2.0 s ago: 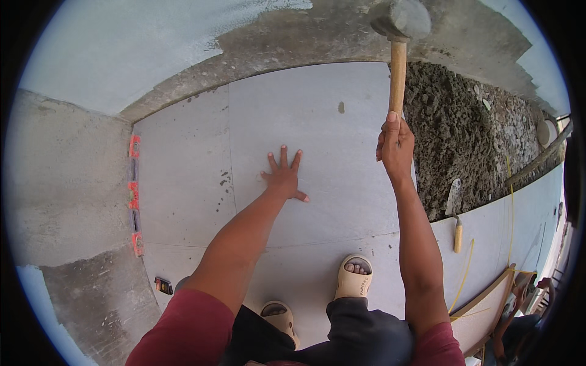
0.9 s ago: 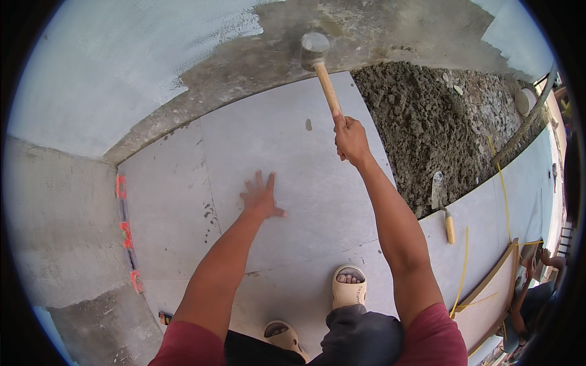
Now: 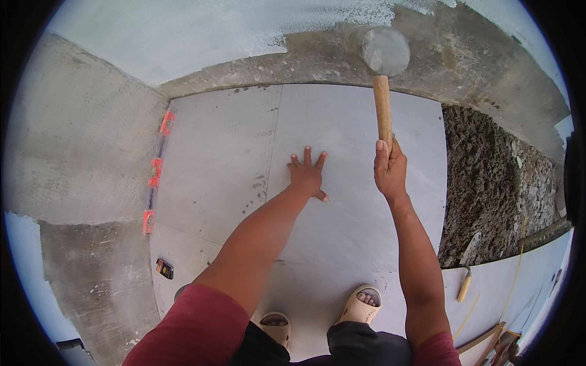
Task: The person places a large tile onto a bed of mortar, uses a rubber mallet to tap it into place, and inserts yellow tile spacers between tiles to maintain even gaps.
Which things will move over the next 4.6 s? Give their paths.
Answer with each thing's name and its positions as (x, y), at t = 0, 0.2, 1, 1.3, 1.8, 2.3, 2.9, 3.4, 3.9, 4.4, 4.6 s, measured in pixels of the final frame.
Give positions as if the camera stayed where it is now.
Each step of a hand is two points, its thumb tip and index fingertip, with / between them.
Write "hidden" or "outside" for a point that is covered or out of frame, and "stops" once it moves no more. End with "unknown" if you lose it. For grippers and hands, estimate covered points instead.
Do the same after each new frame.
rubber mallet with wooden handle: (381, 84) (336, 95) (434, 135) (410, 226) (425, 219) (437, 238) (374, 212) (352, 113) (361, 79) (410, 120) (394, 93)
left hand: (323, 201)/(323, 151) (322, 202)/(320, 153) (321, 201)/(318, 152) (326, 198)/(326, 148) (314, 197)/(316, 150) (301, 221)/(311, 171) (314, 221)/(321, 171) (309, 205)/(305, 154) (307, 207)/(301, 154) (306, 205)/(303, 155) (303, 205)/(298, 155)
right hand: (379, 140)/(380, 154) (353, 134)/(361, 158) (433, 186)/(425, 206) (416, 264)/(413, 273) (416, 273)/(411, 287) (410, 281)/(406, 289) (385, 253)/(389, 264) (370, 159)/(378, 180) (373, 147)/(378, 169) (396, 172)/(392, 185) (397, 146)/(393, 171)

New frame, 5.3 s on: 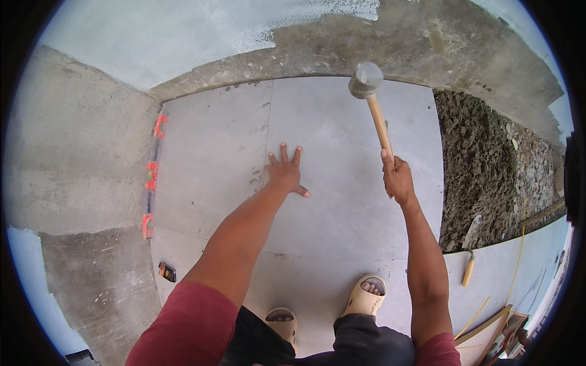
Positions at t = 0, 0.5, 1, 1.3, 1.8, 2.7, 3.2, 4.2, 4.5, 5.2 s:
rubber mallet with wooden handle: (374, 105) (343, 95) (430, 152) (378, 229) (400, 193) (460, 179) (475, 154) (350, 135) (430, 172) (432, 177)
left hand: (307, 197)/(297, 147) (300, 200)/(289, 152) (305, 213)/(306, 163) (329, 247)/(333, 193) (324, 245)/(329, 190) (316, 214)/(315, 163) (317, 215)/(312, 163) (321, 218)/(317, 166) (335, 192)/(324, 141) (325, 181)/(319, 128)
right hand: (384, 151)/(387, 173) (363, 154)/(367, 178) (421, 223)/(406, 232) (390, 261)/(395, 268) (402, 241)/(401, 256) (450, 232)/(434, 247) (453, 212)/(434, 226) (364, 165)/(369, 182) (414, 211)/(407, 221) (421, 236)/(419, 245)

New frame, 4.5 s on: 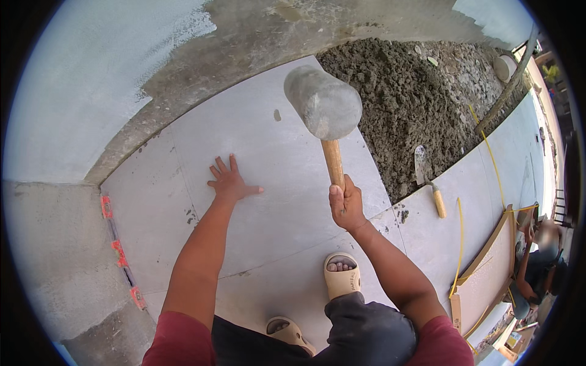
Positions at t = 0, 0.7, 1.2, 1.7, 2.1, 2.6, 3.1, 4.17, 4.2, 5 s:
rubber mallet with wooden handle: (330, 135) (338, 138) (341, 127) (284, 94) (262, 99) (245, 88) (288, 81) (327, 162) (317, 153) (344, 167)
left hand: (262, 195)/(232, 155) (249, 190)/(222, 146) (257, 171)/(231, 128) (265, 169)/(238, 126) (268, 170)/(241, 126) (262, 170)/(235, 127) (261, 171)/(232, 130) (249, 172)/(225, 129) (246, 173)/(222, 130) (250, 169)/(226, 126)
right hand: (328, 182)/(332, 192) (353, 200)/(359, 208) (346, 172)/(347, 181) (294, 132)/(306, 141) (281, 132)/(296, 144) (275, 120)/(291, 138) (310, 139)/(321, 150) (344, 216)/(353, 228) (343, 212)/(352, 225) (355, 211)/(362, 220)

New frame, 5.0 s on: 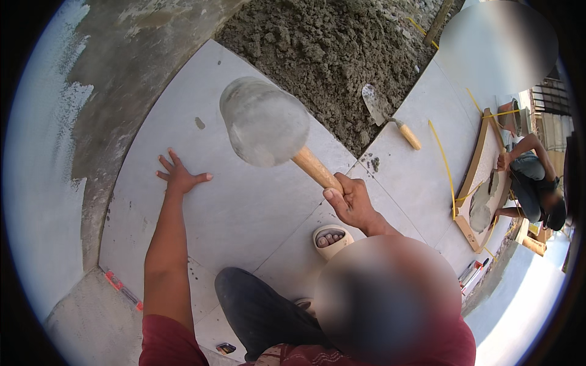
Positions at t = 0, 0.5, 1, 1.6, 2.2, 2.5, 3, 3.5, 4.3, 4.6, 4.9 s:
rubber mallet with wooden handle: (291, 148) (275, 135) (234, 124) (178, 125) (119, 161) (144, 162) (148, 105) (232, 113) (251, 159) (292, 146) (264, 177)
left hand: (208, 179)/(167, 150) (213, 172)/(168, 147) (211, 237)/(169, 216) (213, 230)/(169, 208) (213, 236)/(170, 216) (211, 234)/(168, 215) (211, 237)/(167, 216) (212, 231)/(168, 210) (209, 226)/(167, 207) (217, 240)/(178, 220) (250, 261)/(211, 234)
right hand: (320, 192)/(332, 195) (308, 169)/(323, 182) (274, 170)/(283, 181) (216, 163)/(233, 164) (163, 174)/(191, 175) (183, 169)/(210, 170) (200, 148)/(222, 157) (258, 167)/(266, 170) (293, 179)/(305, 182) (308, 212)/(315, 212) (310, 219)/(326, 216)

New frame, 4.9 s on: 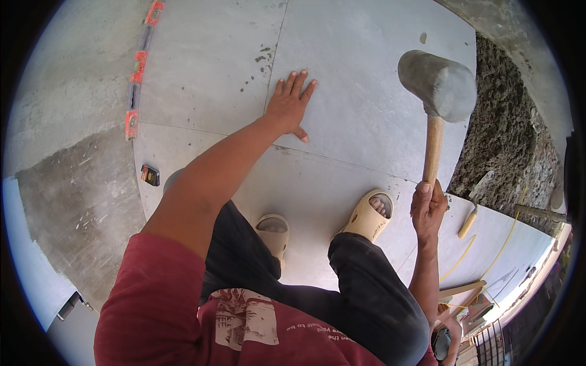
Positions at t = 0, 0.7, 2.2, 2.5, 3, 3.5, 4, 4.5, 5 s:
rubber mallet with wooden handle: (436, 121) (399, 130) outside (394, 17) (472, 50) (507, 66) (461, 114) (409, 119) (409, 125)
left hand: (303, 140)/(313, 82) (304, 135)/(318, 77) (360, 105)/(356, 48) (365, 107)/(360, 48) (358, 104)/(350, 44) (353, 105)/(345, 44) (352, 105)/(346, 44) (358, 68)/(341, 36) (357, 66)/(344, 43)
right hand: (424, 182)/(419, 194) (405, 177)/(408, 191) (401, 49)/(408, 69) (402, 60)/(405, 81) (453, 92)/(442, 113) (477, 109)/(464, 122) (438, 150)/(428, 161) (397, 167)/(406, 166) (469, 224)/(476, 223)

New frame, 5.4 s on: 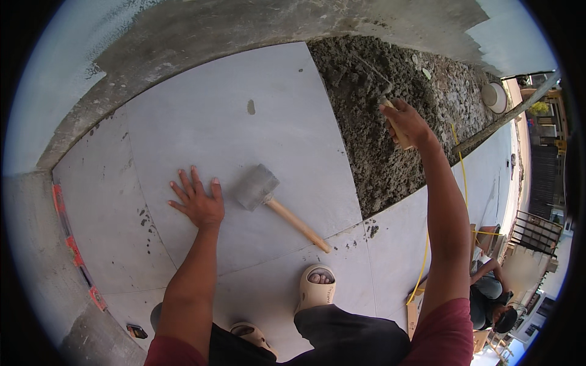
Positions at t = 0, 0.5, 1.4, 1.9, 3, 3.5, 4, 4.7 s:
rubber mallet with wooden handle: (276, 205) (276, 205) (276, 205) (276, 205) (333, 153) (342, 150) (310, 42) (234, 94)
metal trowel with wooden handle: (385, 94) (336, 55) (392, 202) (401, 178) stops
left hand: (215, 181)/(191, 168) (217, 184)/(194, 170) (214, 178)/(191, 165) (214, 191)/(183, 159) (223, 207)/(199, 157) (209, 201)/(192, 154) (206, 209)/(175, 161) (217, 207)/(182, 161)
right hand: (385, 103)/(385, 110) (328, 50)/(338, 60) (389, 207)/(395, 216) (355, 190)/(367, 179) (345, 221)/(342, 234) (345, 229)/(342, 240) (329, 164)/(323, 179) (247, 151)/(259, 165)

